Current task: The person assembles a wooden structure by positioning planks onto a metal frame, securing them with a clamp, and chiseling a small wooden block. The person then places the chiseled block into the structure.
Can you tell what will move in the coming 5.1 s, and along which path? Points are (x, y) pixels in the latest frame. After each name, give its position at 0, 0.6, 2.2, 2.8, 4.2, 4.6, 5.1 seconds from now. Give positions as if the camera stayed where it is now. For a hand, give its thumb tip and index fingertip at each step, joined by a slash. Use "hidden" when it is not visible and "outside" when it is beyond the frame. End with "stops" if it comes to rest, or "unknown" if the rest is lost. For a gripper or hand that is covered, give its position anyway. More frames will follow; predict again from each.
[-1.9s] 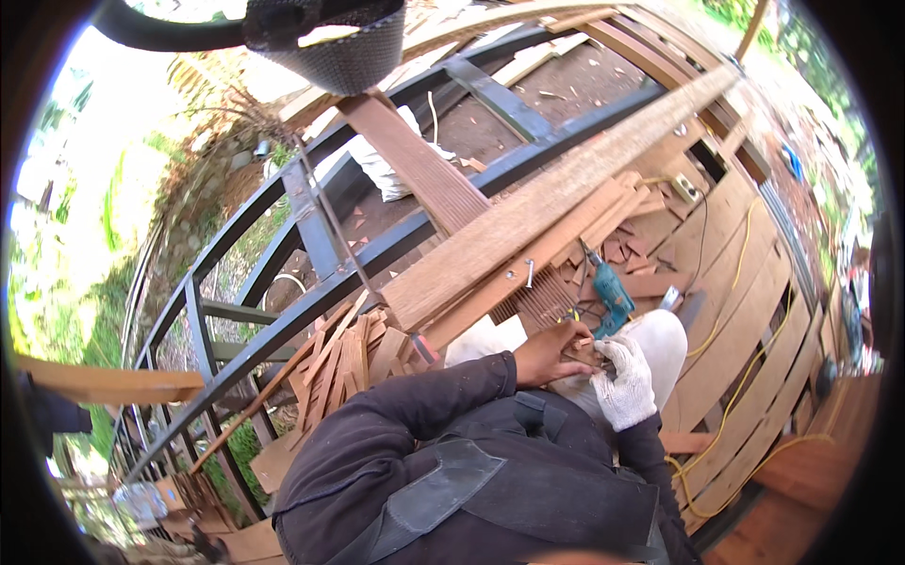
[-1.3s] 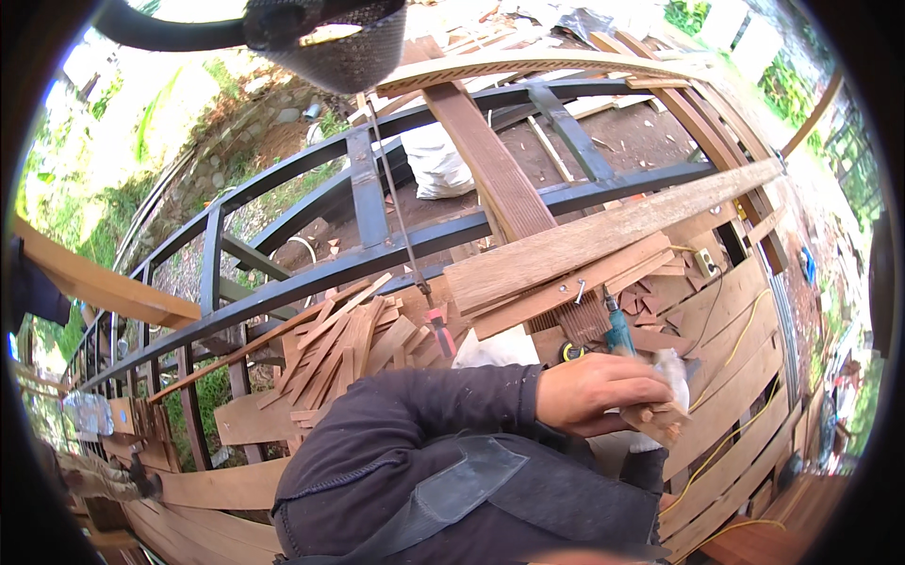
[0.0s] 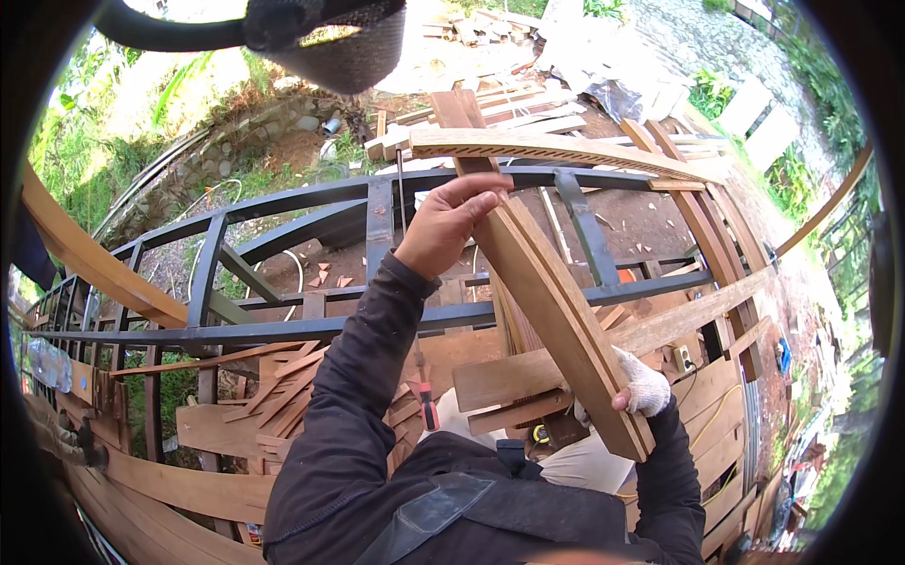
short pale wooden plank with dowels: (554, 304) (535, 273) (467, 262) (467, 256) (448, 255) (460, 254) (466, 278)
long weathered wooden beam: (662, 326) (662, 326) (662, 326) (662, 326) (662, 326) (662, 326) (605, 324)
left hand: (489, 191)/(504, 188) (473, 216)/(506, 220) (450, 207)/(456, 208) (448, 202)/(453, 204) (412, 135)/(424, 136) (440, 212)/(470, 211) (442, 232)/(469, 228)
right hand: (612, 405)/(584, 341) (555, 338)/(557, 272) (493, 300)/(486, 273) (492, 294)/(487, 268) (473, 293)/(475, 272) (482, 288)/(485, 265) (532, 413)/(528, 353)

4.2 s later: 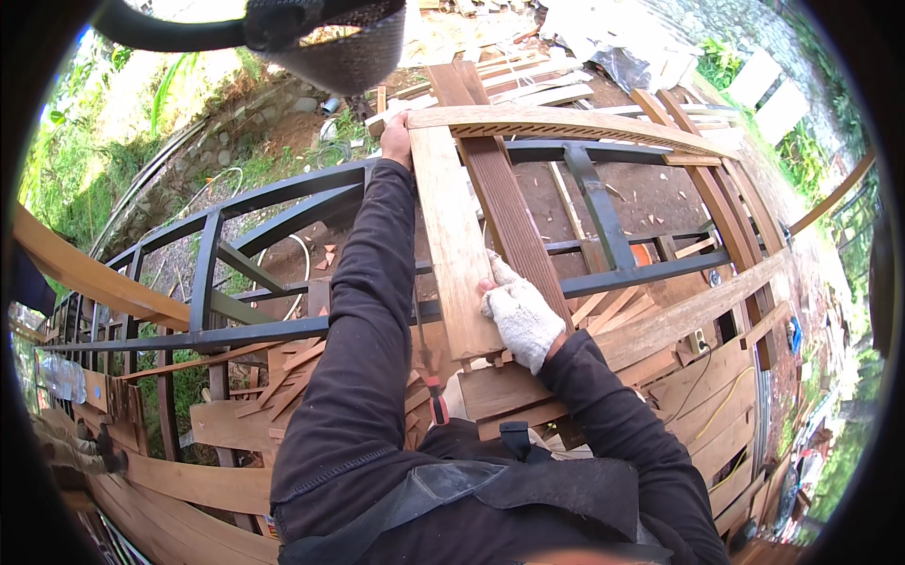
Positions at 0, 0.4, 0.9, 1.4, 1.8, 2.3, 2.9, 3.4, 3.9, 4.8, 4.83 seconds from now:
short pale wooden plank with dowels: (454, 240) (466, 243) (473, 267) (474, 280) (476, 285) (469, 275) (466, 237) (456, 229) (454, 244) stops
long weathered wooden beam: (665, 325) (665, 325) (643, 334) (629, 327) (625, 326) (619, 320) (695, 260) stops
left hand: (410, 113)/(423, 113) (442, 197)/(475, 194) (445, 219)/(475, 212) (446, 221)/(470, 215) (444, 226)/(475, 218) (447, 229)/(476, 217) (451, 235)/(478, 222) (451, 237)/(465, 211) (450, 250)/(462, 226) stops
right hand: (481, 286)/(483, 261) (489, 281)/(493, 253) (544, 413)/(540, 351) (536, 407)/(544, 361) (533, 407)/(543, 358) (532, 402)/(537, 349) (550, 356)/(537, 294) (480, 142)/(474, 99) (485, 140)/(475, 107) stops

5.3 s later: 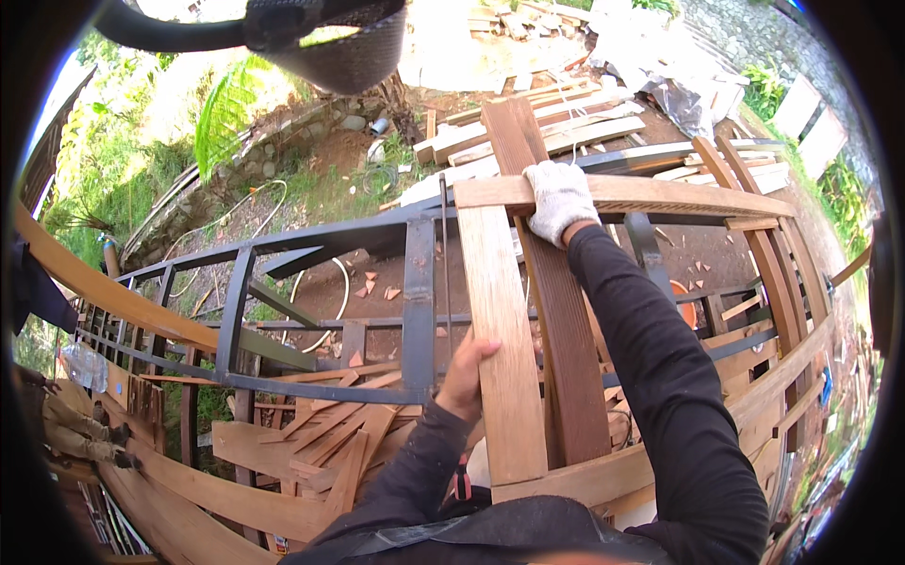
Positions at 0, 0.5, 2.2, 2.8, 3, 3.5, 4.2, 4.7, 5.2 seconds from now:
short pale wooden plank with dowels: (502, 336) (501, 351) (509, 364) (510, 311) (509, 303) (511, 332) (523, 413) stops
long slotted wooden rail: (646, 194) (662, 208) (642, 214) stops
long weathered wooden beam: (742, 410) (742, 410) (681, 467) (667, 489) stops
left hand: (492, 336)/(510, 309) (473, 183)/(467, 177) (509, 277)/(500, 283) (508, 266)/(496, 265) (503, 257)/(496, 255) (514, 260)/(513, 262) (427, 348)/(417, 334) (397, 333)/(381, 317) (387, 367)/(374, 336)
right hand: (539, 203)/(533, 178) (553, 260)/(541, 208) (532, 517)/(564, 461) (491, 400)/(480, 404) (489, 397)/(511, 373) (492, 412)/(541, 347) (629, 508)/(642, 483) outside outside/(614, 562)

